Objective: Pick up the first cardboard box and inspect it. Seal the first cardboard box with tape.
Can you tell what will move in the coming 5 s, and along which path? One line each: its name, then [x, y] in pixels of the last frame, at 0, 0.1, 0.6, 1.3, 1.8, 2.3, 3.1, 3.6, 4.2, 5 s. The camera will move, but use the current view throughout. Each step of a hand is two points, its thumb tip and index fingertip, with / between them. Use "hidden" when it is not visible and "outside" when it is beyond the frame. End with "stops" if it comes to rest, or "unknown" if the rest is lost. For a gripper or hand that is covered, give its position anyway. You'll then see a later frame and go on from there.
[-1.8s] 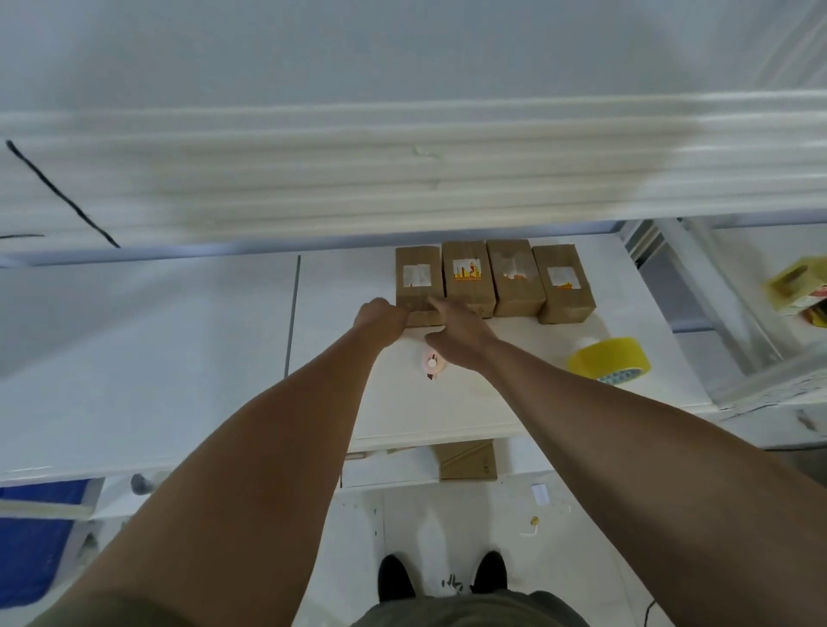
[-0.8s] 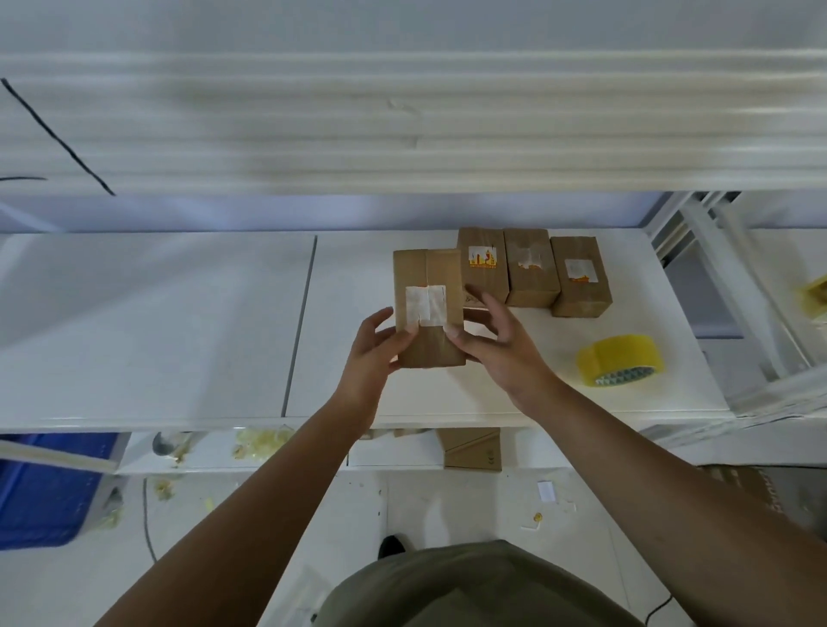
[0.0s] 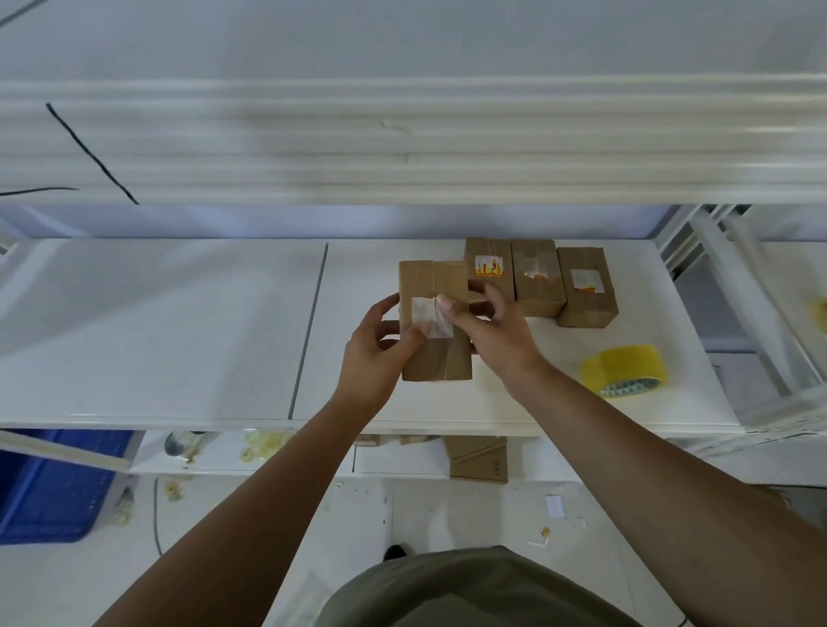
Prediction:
brown cardboard box with white label: [435, 319] [434, 318] [422, 333] [402, 345] stops
yellow roll of packing tape: [623, 371] [623, 371] [623, 371] [623, 371] [623, 371] [623, 371] [613, 369] [606, 372] [594, 361] [564, 327]
left hand: [421, 319]/[400, 292] [416, 317]/[400, 293] [409, 329]/[400, 309] [385, 337]/[389, 339] [400, 326]/[391, 302] [517, 336]/[532, 318] [563, 367]/[566, 355] [568, 369]/[569, 372] [535, 373]/[549, 361] [519, 353]/[523, 328]
right hand: [442, 295]/[457, 282] [442, 294]/[454, 282] [428, 308]/[438, 300] [398, 345]/[410, 325] [407, 336]/[427, 313] [520, 343]/[525, 321] [604, 357]/[627, 338] [592, 375]/[625, 357] [593, 359]/[613, 341] [550, 328]/[581, 307]

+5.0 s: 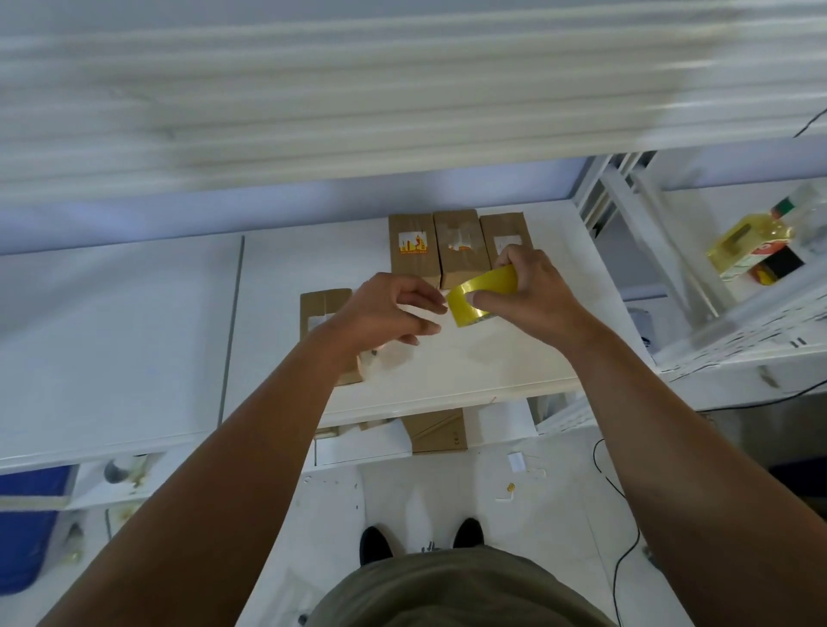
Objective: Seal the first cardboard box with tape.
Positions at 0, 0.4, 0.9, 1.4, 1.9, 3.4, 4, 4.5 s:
brown cardboard box with white label: [326, 330] [326, 330] [326, 330] [326, 330] [326, 330] [317, 335] [304, 331] [306, 330]
yellow roll of packing tape: [482, 296] [465, 299] [403, 308] [394, 306] [390, 308] [398, 311] [330, 310] [280, 314]
left hand: [441, 328]/[443, 302] [359, 348]/[361, 345] [273, 322]/[279, 325] [277, 323]/[280, 324] [302, 328]/[290, 328] [353, 349]/[285, 334] [337, 335]/[265, 319] [322, 331]/[277, 311]
right hand: [467, 299]/[494, 275] [463, 289]/[482, 283] [400, 295]/[423, 290] [391, 296]/[417, 288] [392, 304]/[418, 293] [384, 306]/[408, 272] [389, 299]/[407, 288] [369, 348]/[364, 318]

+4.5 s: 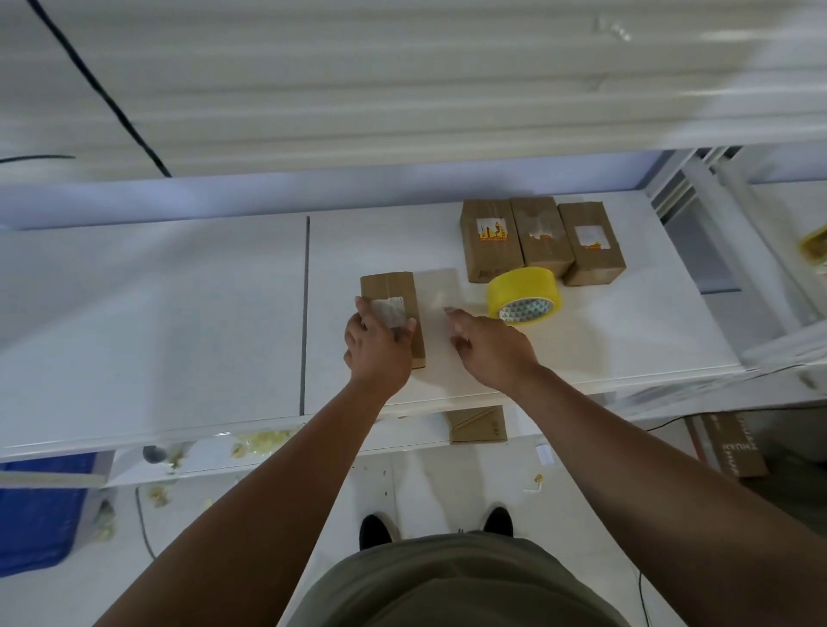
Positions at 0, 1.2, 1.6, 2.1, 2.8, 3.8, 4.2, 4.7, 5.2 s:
brown cardboard box with white label: [392, 317] [388, 320] [389, 320] [387, 322] [368, 326] [388, 311] [383, 319] [394, 323] [397, 325]
small pink box cutter: hidden [433, 302] [442, 345] [420, 302] [451, 340] hidden hidden hidden hidden
left hand: [409, 318]/[358, 296] [405, 320]/[352, 299] [404, 321]/[351, 300] [402, 323]/[348, 303] [386, 325]/[328, 309] [357, 302]/[344, 292] [345, 298]/[365, 301] [383, 304]/[380, 299] [377, 307]/[390, 306]
right hand: [455, 337]/[446, 306] [432, 295]/[442, 302] [441, 344]/[450, 344] [418, 300]/[428, 303] [448, 336]/[451, 338] [413, 286]/[409, 309] [415, 294]/[410, 294] [405, 290]/[393, 287] [400, 294]/[403, 275]

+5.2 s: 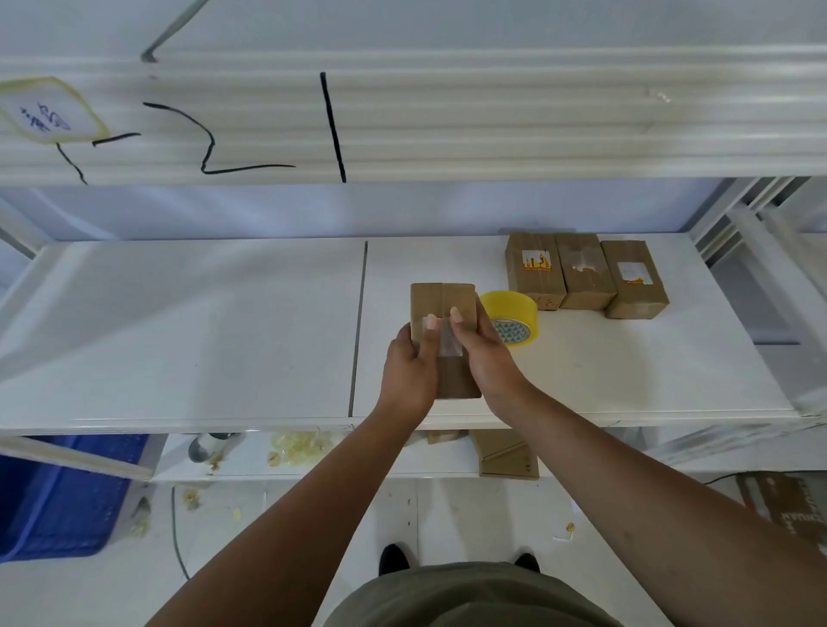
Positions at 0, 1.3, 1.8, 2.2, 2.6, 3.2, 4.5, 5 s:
brown cardboard box with white label: [446, 339] [419, 331] stops
yellow roll of packing tape: [508, 319] [508, 319] [514, 319] [525, 320] [519, 318] [557, 250] [490, 320] [477, 324]
left hand: [432, 317]/[442, 319] [407, 315]/[397, 294] [472, 315]/[479, 317] [480, 322]/[487, 312] [480, 323]/[481, 325] [480, 305]/[497, 299] [384, 304]/[379, 310] [392, 314]/[385, 315]
right hand: [454, 308]/[455, 293] [449, 325]/[445, 290] [522, 309]/[521, 297] [515, 326]/[539, 303] [534, 331]/[529, 306] [563, 250]/[562, 232] [463, 292]/[499, 309] [448, 299]/[488, 313]

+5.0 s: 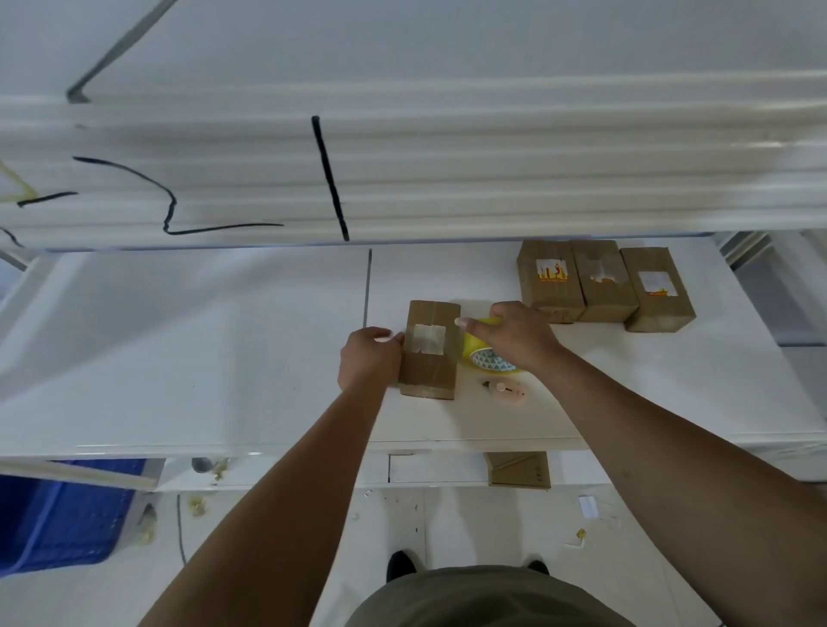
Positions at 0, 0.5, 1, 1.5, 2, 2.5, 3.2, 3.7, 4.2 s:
brown cardboard box with white label: [430, 346] [438, 341] [390, 293] [405, 298] [427, 309] [434, 319] [413, 317] [458, 318] [460, 297]
yellow roll of packing tape: [491, 346] [493, 344] [513, 322] [497, 347] [494, 354] [501, 361] [491, 357] [516, 349] [519, 329]
left hand: [399, 332]/[391, 332] [476, 375]/[418, 330] [370, 315]/[358, 299] [361, 312]/[383, 309] [382, 328]/[422, 322] [387, 317]/[405, 314] [369, 324]/[382, 324] [411, 337]/[442, 338] [470, 343]/[422, 297]
right hand: [459, 317]/[502, 332] [462, 310]/[500, 332] [505, 271]/[519, 310] [486, 297]/[519, 336] [475, 306]/[494, 344] [480, 321]/[504, 354] [492, 325]/[520, 360] [495, 311]/[519, 346] [518, 287]/[522, 328]

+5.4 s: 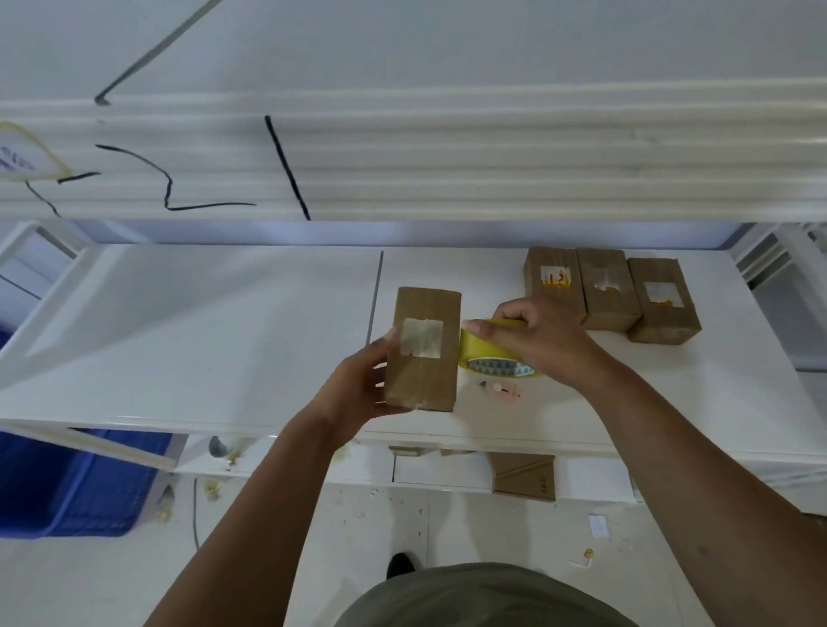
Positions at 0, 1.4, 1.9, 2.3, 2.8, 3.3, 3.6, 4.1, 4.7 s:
brown cardboard box with white label: [424, 346] [419, 345] [420, 347] [416, 347] [411, 342] [419, 330] [428, 325] [427, 337] [418, 338]
yellow roll of packing tape: [498, 349] [522, 339] [513, 336] stops
small pink box cutter: [501, 389] [501, 389] [498, 392] [461, 338] [467, 379] [463, 374] [463, 374] [463, 374] hidden
left hand: [400, 339]/[418, 348] [406, 328]/[404, 338] [407, 330]/[403, 340] [403, 333]/[401, 341] [396, 326]/[400, 346] [402, 315]/[400, 315] [414, 312]/[407, 301] [413, 309]/[412, 306] [430, 336]/[387, 302]
right hand: [470, 319]/[494, 344] [498, 330]/[510, 330] [505, 399]/[510, 371] [457, 342]/[468, 333] [468, 385]/[463, 380] [452, 316]/[462, 337] [457, 312]/[465, 335] [435, 313]/[471, 342] [437, 312]/[429, 336]

